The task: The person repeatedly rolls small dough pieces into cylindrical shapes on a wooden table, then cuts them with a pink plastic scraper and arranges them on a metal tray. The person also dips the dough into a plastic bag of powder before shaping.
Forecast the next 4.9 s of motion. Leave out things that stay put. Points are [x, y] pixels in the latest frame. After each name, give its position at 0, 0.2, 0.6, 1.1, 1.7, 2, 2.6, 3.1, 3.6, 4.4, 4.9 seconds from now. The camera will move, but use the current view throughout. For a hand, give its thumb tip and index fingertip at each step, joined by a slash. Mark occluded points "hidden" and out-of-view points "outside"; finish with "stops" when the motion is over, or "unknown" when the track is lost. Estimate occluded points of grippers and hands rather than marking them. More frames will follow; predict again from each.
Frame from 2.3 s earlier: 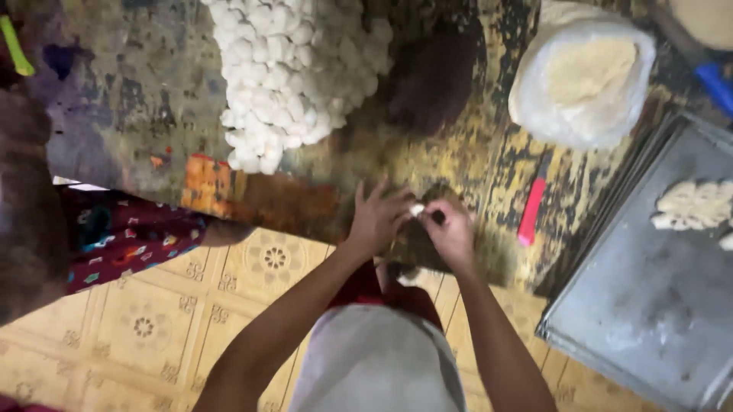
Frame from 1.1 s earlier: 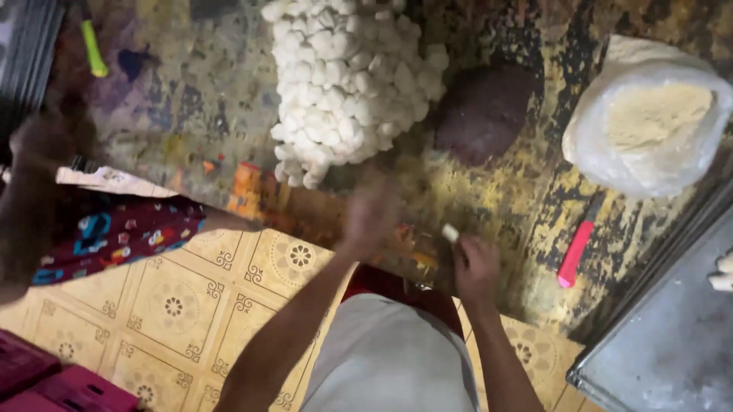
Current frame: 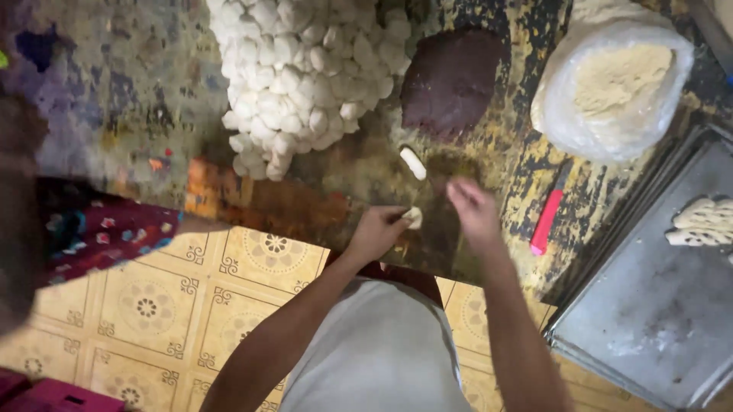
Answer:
small white dough roll: [412, 217] [419, 207] [421, 209] [420, 222] [419, 211] [415, 211] [407, 226] [432, 159] stops
small white dough roll: hidden hidden hidden hidden hidden hidden hidden hidden [360, 209] [425, 215] [430, 213]
left hand: [413, 221]/[412, 211] [424, 214]/[426, 207] [420, 220]/[419, 210] [412, 231]/[421, 214] [419, 228]/[420, 211] [418, 230]/[421, 209] [389, 229]/[389, 207] [293, 146]/[292, 133] [367, 207]/[361, 196] [427, 222]/[423, 211] [419, 232]/[423, 213]
right hand: [442, 190]/[445, 187] [436, 226]/[437, 213] [427, 238]/[423, 224] [423, 226]/[428, 221] [423, 231]/[428, 217] [426, 231]/[426, 218] [417, 238]/[416, 231] [438, 169]/[442, 158] [433, 125]/[441, 123] [425, 240]/[424, 224] [428, 225]/[431, 220]

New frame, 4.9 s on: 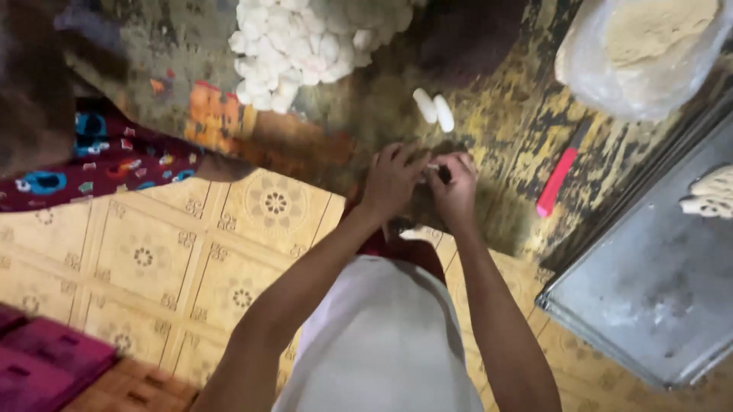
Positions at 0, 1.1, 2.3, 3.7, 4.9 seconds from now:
small white dough roll: [433, 167] [425, 184] [419, 132] stops
small white dough roll: hidden hidden hidden [419, 170] [408, 187]
left hand: [420, 184]/[426, 164] [426, 194]/[425, 181] [348, 95]/[342, 72] [420, 178]/[417, 162] [405, 188]/[409, 171]
right hand: [429, 177]/[433, 172] [430, 200]/[432, 188] [428, 152]/[433, 143] [417, 203]/[418, 179] [419, 192]/[420, 183]

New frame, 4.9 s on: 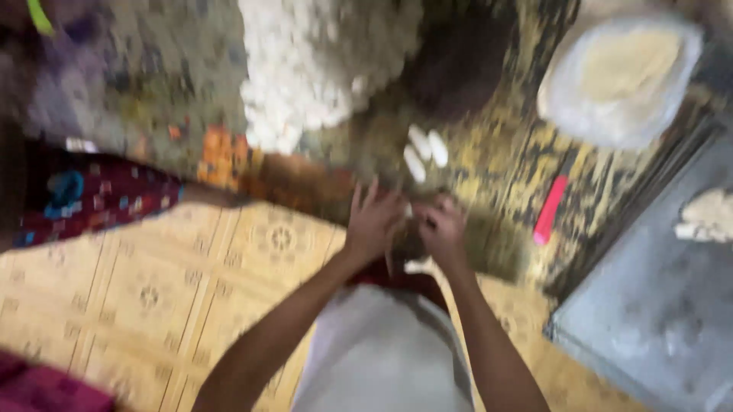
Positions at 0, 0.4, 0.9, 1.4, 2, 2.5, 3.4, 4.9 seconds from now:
small white dough roll: [408, 209] [413, 195] [411, 212] [433, 170] [437, 162] stops
small white dough roll: hidden hidden hidden hidden [384, 89] [386, 188] [417, 201] [419, 211]
left hand: [404, 211]/[408, 193] [408, 208]/[408, 195] [408, 218]/[412, 201] [415, 166]/[418, 151] [380, 96]/[380, 88] [384, 197]/[391, 186] [416, 201]/[415, 194] [418, 220]/[419, 207]
right hand: [418, 214]/[418, 205] [420, 212]/[422, 202] [421, 222]/[421, 208] [435, 180]/[438, 176] [465, 135]/[470, 130] [452, 107]/[459, 108] [426, 224]/[420, 206] [423, 222]/[424, 214]

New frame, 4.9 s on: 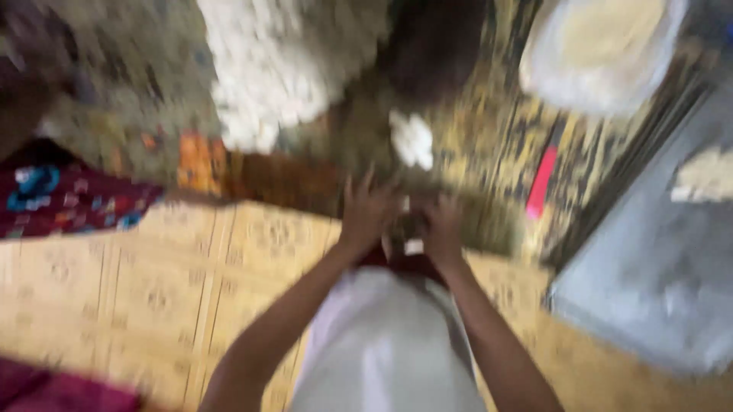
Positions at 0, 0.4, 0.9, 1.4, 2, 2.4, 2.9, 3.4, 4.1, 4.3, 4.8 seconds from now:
small white dough roll: [405, 204] [395, 214] [401, 166] stops
small white dough roll: hidden hidden hidden [332, 130] [394, 203] [400, 200] [403, 195] [401, 196] [402, 215] [400, 206] [413, 172]
left hand: [405, 213]/[405, 200] [394, 215]/[395, 197] [339, 161]/[342, 145] [335, 144]/[334, 121] [394, 206]/[393, 194] [400, 208]/[398, 195] [399, 213]/[402, 196] [397, 213]/[396, 199] [401, 216]/[402, 200] [401, 216]/[400, 205] [407, 189]/[414, 167]
right hand: [411, 215]/[411, 207] [402, 214]/[400, 204] [407, 190]/[413, 181] [454, 97]/[462, 85] [433, 177]/[433, 178] [403, 228]/[398, 213] [407, 210]/[413, 207] [406, 217]/[410, 208] [412, 220]/[410, 206] [404, 217]/[403, 204] [417, 176]/[426, 167]

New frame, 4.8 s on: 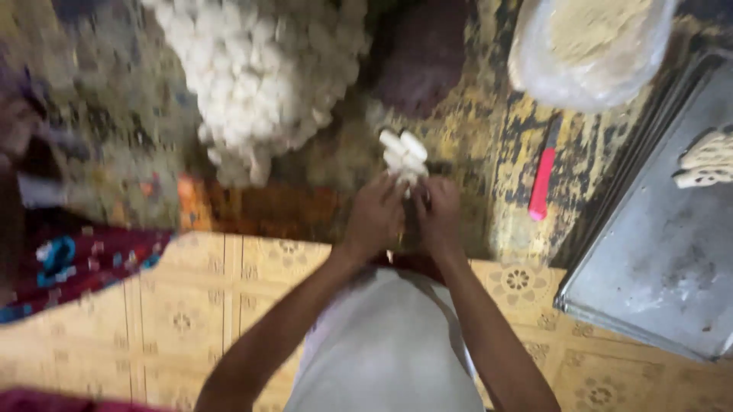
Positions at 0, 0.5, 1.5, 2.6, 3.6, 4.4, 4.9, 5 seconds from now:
pink-handled knife: [544, 175] [546, 168] [427, 208] [420, 176] hidden hidden [476, 193] [494, 189]
left hand: [403, 206]/[408, 183] [422, 173]/[420, 140] [416, 181]/[423, 155] [408, 177]/[411, 154] [393, 173]/[398, 151] [388, 166]/[393, 143] [393, 199]/[391, 146] [394, 201]/[400, 136]
right hand: [411, 192]/[419, 183] [539, 180]/[546, 180] [420, 230]/[418, 195] [409, 212]/[413, 175] [395, 201]/[397, 166] [391, 204]/[393, 171] [476, 206]/[479, 193] [492, 203]/[509, 183]

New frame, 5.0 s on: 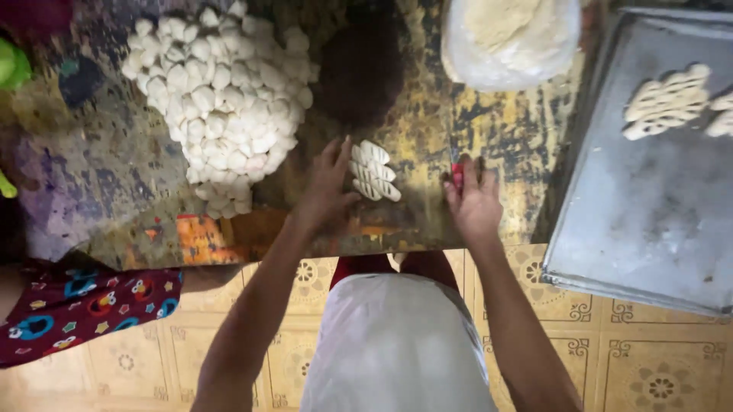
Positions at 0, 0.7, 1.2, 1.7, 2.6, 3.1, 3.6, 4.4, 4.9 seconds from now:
pink-handled knife: [457, 174] [481, 183] stops
pastry of joined dough rolls: [373, 171] [422, 147] outside outside [649, 186] [660, 183] stops
left hand: [359, 200]/[350, 140] [409, 143]/[404, 87] outside outside [726, 176]/[715, 168] [576, 199]/[583, 179] [453, 206]/[455, 193] [220, 124]/[210, 111] [327, 196]/[329, 193]
right hand: [447, 185]/[460, 164] [410, 179]/[438, 138] [521, 187]/[543, 168] [516, 195]/[522, 172] [646, 226]/[677, 206] [689, 232]/[671, 208] [525, 184]/[523, 178] [381, 143]/[379, 132] [393, 120]/[391, 114]

